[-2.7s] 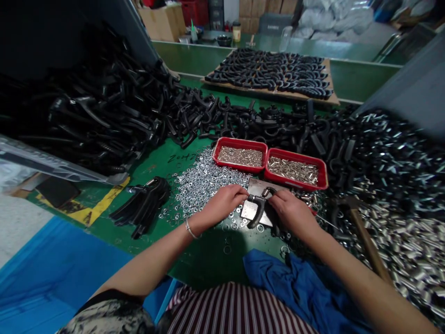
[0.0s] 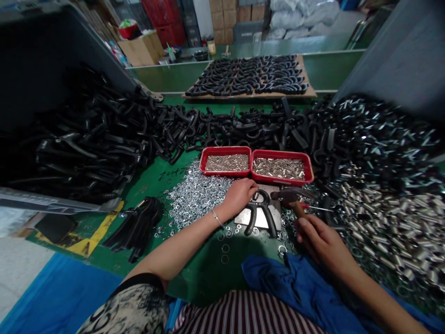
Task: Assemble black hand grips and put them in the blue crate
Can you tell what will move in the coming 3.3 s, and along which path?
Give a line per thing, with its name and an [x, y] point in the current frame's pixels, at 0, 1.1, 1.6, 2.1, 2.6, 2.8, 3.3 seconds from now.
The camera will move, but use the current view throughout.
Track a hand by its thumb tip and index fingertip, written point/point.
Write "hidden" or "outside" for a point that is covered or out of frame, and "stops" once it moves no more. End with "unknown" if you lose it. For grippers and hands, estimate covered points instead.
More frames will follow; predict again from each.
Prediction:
black hand grip: [261, 210] [265, 209] [260, 208] [138, 216] hidden hidden hidden
wooden-handled hammer: [298, 208] [274, 195] [281, 194] hidden hidden hidden hidden
bunch of black hand grips: [136, 225] [136, 225] [136, 225] [136, 225] [136, 225] [129, 232] [110, 238]
left hand: [257, 189]/[257, 190] [262, 214]/[259, 209] [255, 219]/[250, 217] [133, 229]/[129, 231] [106, 221]/[102, 237] [113, 216]/[123, 235] [93, 261]/[119, 240]
right hand: [298, 222]/[298, 232] [281, 199]/[286, 204] [288, 209]/[291, 211] unknown

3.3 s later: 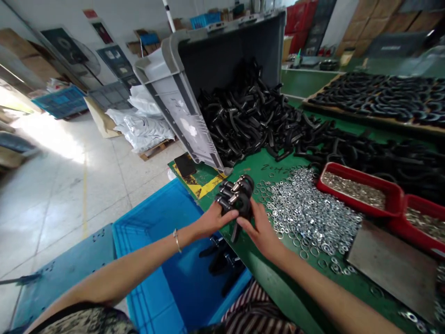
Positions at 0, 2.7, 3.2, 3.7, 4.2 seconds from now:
bunch of black hand grips: [235, 199] [220, 255] stops
left hand: [238, 213]/[238, 204] [240, 244]/[238, 237] [280, 265]/[283, 258] stops
right hand: [240, 225]/[248, 196] outside outside outside outside

